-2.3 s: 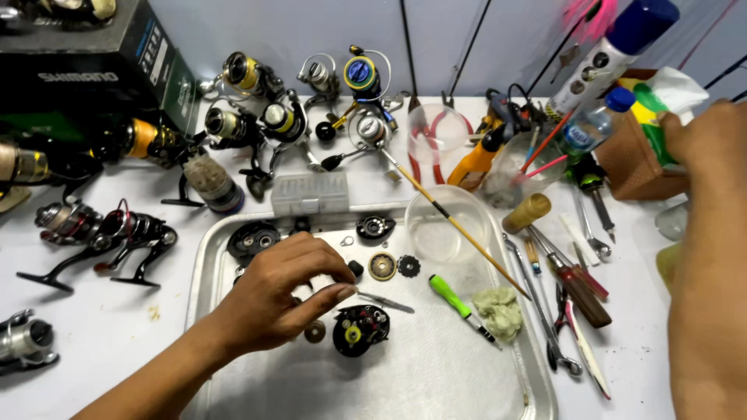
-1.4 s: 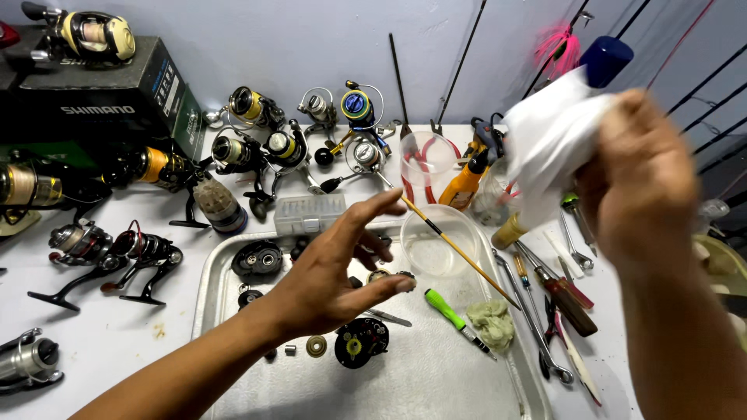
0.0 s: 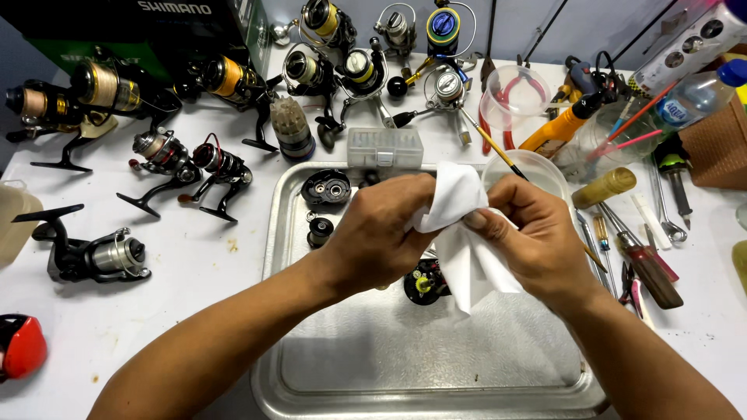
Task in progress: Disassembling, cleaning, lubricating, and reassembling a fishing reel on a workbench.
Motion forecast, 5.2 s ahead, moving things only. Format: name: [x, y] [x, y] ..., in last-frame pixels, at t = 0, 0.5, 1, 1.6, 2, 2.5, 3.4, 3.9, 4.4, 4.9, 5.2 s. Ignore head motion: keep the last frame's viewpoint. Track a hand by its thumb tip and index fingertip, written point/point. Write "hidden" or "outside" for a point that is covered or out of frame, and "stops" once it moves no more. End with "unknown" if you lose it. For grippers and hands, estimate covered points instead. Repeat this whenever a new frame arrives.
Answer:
white tissue: [463, 228] [504, 256] [515, 328] [508, 333] stops
black reel body with yellow gear: [426, 282] [426, 282] [426, 282] [429, 274] [409, 283] [402, 281] stops
left hand: [447, 216]/[447, 203] [487, 259]/[475, 254] [433, 325]/[427, 242] [429, 308]/[434, 247] [402, 317]/[425, 257] [403, 316]/[420, 256] stops
right hand: [473, 216]/[485, 221] [521, 260]/[510, 249] [513, 357]/[513, 327] [472, 302]/[466, 251] [438, 299]/[432, 263] [425, 296]/[424, 270] [421, 293]/[424, 271] stops

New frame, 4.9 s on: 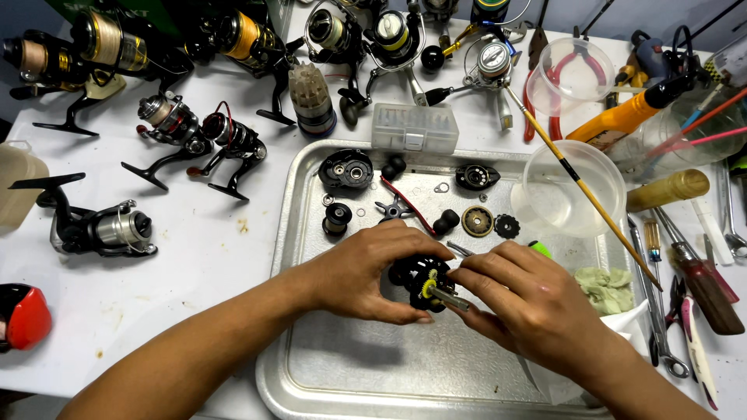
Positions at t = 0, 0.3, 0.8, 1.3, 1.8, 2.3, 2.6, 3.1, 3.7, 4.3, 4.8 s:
black reel body with yellow gear: [423, 281] [423, 280] [423, 280] [421, 276] [421, 271] [420, 264] [415, 262] [424, 271] [415, 267] [405, 270] [406, 269]
small red plastic yoke: hidden hidden [451, 281] [453, 279] [458, 276] [488, 262] [487, 257] [481, 257] [474, 263] [446, 260] [437, 256]
small metal pinion gear: hidden hidden hidden hidden hidden [494, 263] [494, 258] [486, 257] [477, 264] [450, 262] [441, 261]
left hand: [429, 323]/[449, 257] [431, 322]/[449, 256] [431, 319]/[450, 255] [430, 314]/[447, 250] [430, 312]/[448, 246] [413, 294]/[436, 234] [404, 288]/[432, 232] [418, 309]/[436, 240] [407, 282]/[438, 241] [435, 281]/[447, 250] [432, 276]/[437, 261]
right hand: [450, 303]/[449, 272] [447, 297]/[453, 272] [448, 298]/[457, 274] [448, 292]/[458, 270] [454, 284]/[467, 261] [488, 276]/[490, 251] [488, 272]/[487, 249] [481, 269]/[483, 246] [474, 275]/[480, 248] [449, 273]/[457, 244] [439, 268]/[449, 244]

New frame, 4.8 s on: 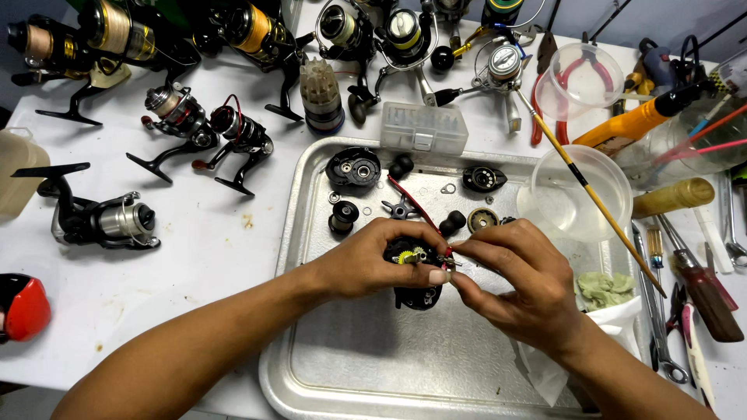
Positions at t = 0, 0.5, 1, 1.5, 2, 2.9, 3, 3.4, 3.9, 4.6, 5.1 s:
black reel body with yellow gear: [416, 270] [415, 268] [414, 268] [413, 267] [408, 259] [404, 255] [403, 261] [407, 275] stops
small red plastic yoke: [447, 258] [446, 256] [447, 255] [449, 257] [440, 248] [439, 243] [438, 253] [448, 282] [451, 289] [444, 285] [444, 292]
small metal pinion gear: [452, 262] [451, 262] [452, 262] [451, 265] [452, 261] [473, 270] [472, 271] [457, 268] [455, 273] stops
left hand: [443, 278]/[447, 263] [442, 277]/[445, 260] [442, 278]/[445, 261] [442, 274]/[444, 264] [435, 258]/[436, 251] [432, 256]/[433, 247] [430, 265]/[434, 256] [440, 291]/[444, 278] [443, 296]/[444, 282] [440, 293]/[439, 281] [437, 297]/[440, 287]
right hand: [449, 270]/[460, 246] [458, 266]/[464, 258] [460, 268]/[459, 264] [463, 270]/[463, 270] [466, 270]/[467, 270] [485, 278]/[481, 272] [482, 280]/[478, 274] [464, 277]/[469, 266] [461, 275]/[471, 271] [468, 276]/[473, 270] [468, 283]/[470, 276]

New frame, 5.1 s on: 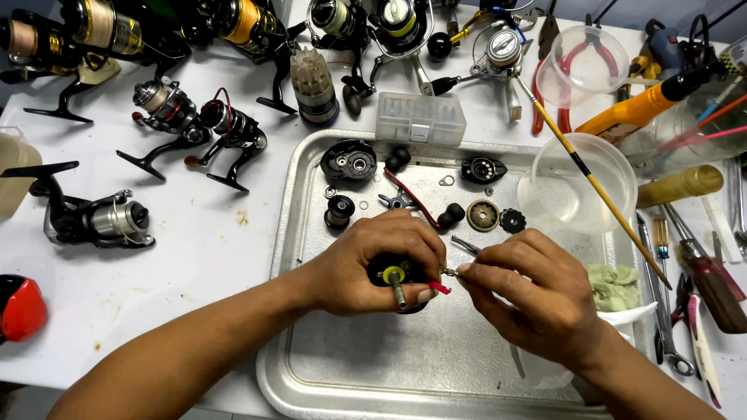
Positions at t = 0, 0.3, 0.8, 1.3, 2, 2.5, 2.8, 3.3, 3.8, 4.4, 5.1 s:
black reel body with yellow gear: [398, 275] [393, 267] [397, 274] [397, 274] [388, 247] [387, 242] [389, 243] [403, 255] [394, 227] [397, 219] [308, 130]
small red plastic yoke: [440, 287] [433, 275] [439, 287] [438, 284] [424, 240] [424, 230] [424, 233] [439, 257] [437, 271] [437, 279] [438, 287]
small metal pinion gear: [449, 272] [450, 264] [450, 273] [450, 267] [464, 246] [439, 265] [437, 267] hidden hidden hidden [444, 270]
left hand: [433, 293]/[435, 282] [429, 284]/[429, 272] [433, 295]/[434, 283] [434, 293]/[435, 279] [415, 253]/[419, 240] [418, 243]/[417, 231] [424, 245]/[422, 230] [439, 267]/[437, 254] [421, 230]/[421, 208] [419, 260]/[413, 190] [319, 146]/[311, 94]
right hand: [465, 277]/[467, 270] [473, 268]/[474, 263] [467, 275]/[464, 268] [459, 273]/[460, 259] [477, 252]/[469, 246] [446, 267]/[445, 256] [455, 267]/[450, 262] [450, 266]/[450, 249] [443, 272]/[446, 262] [442, 287]/[443, 268] [501, 230]/[501, 220]

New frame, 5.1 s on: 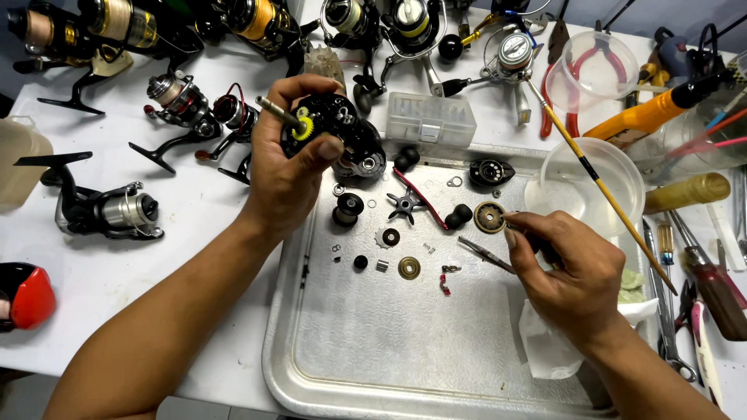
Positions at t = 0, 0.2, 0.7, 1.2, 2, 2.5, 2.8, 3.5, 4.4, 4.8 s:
black reel body with yellow gear: [323, 125] [323, 128] [332, 133] [319, 134] [322, 136] [324, 134] [312, 125] [328, 139] [418, 239] [443, 260]
black spool with line: [348, 210] [348, 210] [348, 210] [348, 210] [452, 213] [451, 210] [389, 167] [330, 218] [338, 220] [342, 221]
left hand: [335, 140]/[326, 89] [336, 138]/[329, 97] [346, 139]/[337, 103] [339, 134]/[320, 99] [336, 129]/[326, 99] [338, 127]/[328, 97] [295, 110]/[307, 96] [345, 146]/[325, 99] [446, 291]/[443, 199] [459, 317]/[459, 227]
right hand: [510, 230]/[509, 220] [507, 231]/[505, 222] [477, 245]/[482, 232] [354, 233]/[353, 187] [478, 199]/[444, 190] [480, 207]/[458, 184] [415, 190]/[405, 146] [338, 231]/[340, 203] [475, 239]/[472, 215] [487, 275]/[498, 249]

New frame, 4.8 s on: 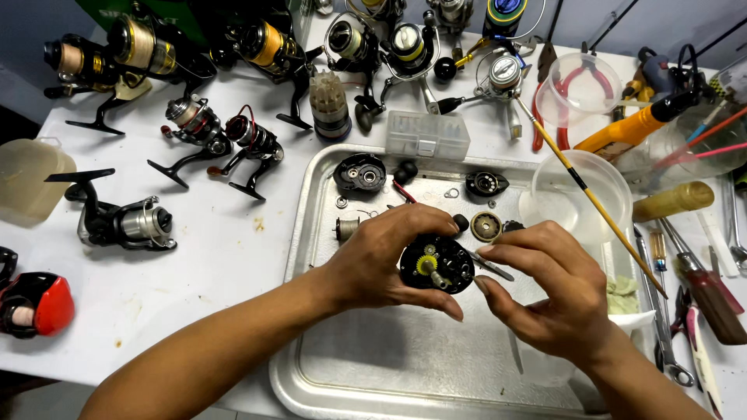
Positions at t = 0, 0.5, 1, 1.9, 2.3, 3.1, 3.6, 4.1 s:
white tissue: [549, 359] [549, 359] [574, 375] [477, 193] [440, 221] [513, 319] [503, 330] [494, 350]
black reel body with yellow gear: [437, 264] [421, 255] [425, 270] [420, 285] [407, 239] [394, 206] [408, 225] [424, 249]
left hand: [454, 318]/[451, 232] [437, 307]/[435, 221] [435, 328]/[449, 222] [420, 336]/[458, 214] [438, 263]/[429, 204] [356, 172]/[408, 187] [420, 254]/[427, 201] [445, 289]/[443, 219]
right hand: [479, 278]/[488, 252] [533, 226]/[538, 211] [572, 365]/[596, 363] [500, 209]/[492, 192] [453, 276]/[438, 253] [524, 333]/[523, 320] [500, 388]/[483, 357] [553, 290]/[575, 269]

